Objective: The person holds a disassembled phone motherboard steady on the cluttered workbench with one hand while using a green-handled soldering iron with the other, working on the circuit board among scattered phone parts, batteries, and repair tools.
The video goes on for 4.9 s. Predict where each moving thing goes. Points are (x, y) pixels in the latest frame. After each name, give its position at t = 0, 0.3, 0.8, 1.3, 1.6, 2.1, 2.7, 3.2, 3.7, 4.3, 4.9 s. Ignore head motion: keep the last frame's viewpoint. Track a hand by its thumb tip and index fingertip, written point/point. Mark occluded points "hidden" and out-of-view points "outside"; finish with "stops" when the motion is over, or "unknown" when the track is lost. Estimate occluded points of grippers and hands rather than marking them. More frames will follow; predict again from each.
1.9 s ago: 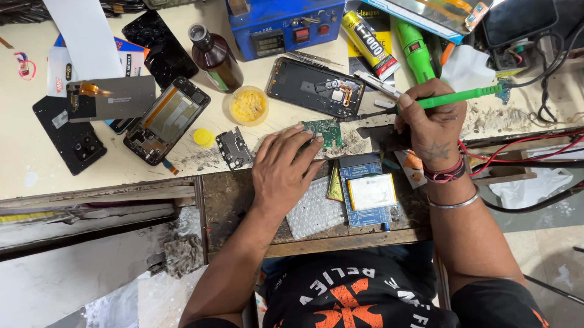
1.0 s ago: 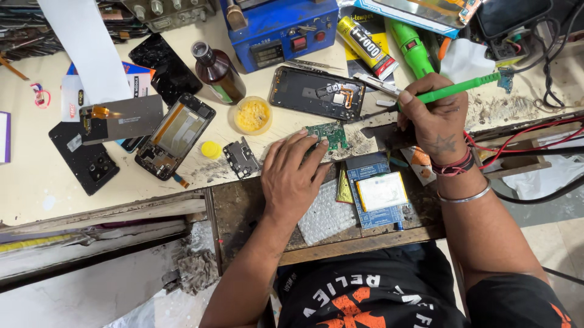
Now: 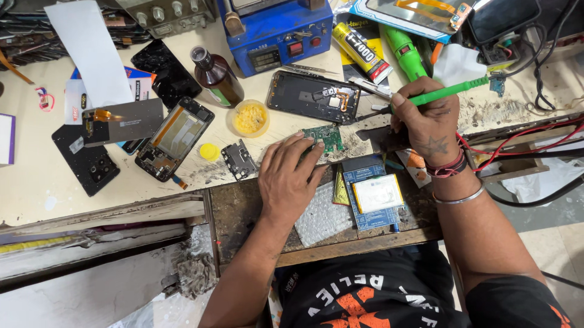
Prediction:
green-handled soldering iron: (424, 98) (425, 99) (425, 99) (423, 99) (425, 98) (424, 98) (423, 99) (416, 108) stops
right hand: (395, 99)/(400, 105) (396, 98)/(400, 104) (396, 97)/(401, 104) (396, 97)/(400, 104) (397, 98)/(401, 104) (396, 97)/(401, 104) (395, 97)/(400, 104) (387, 112)/(386, 111) (381, 116)/(380, 115) stops

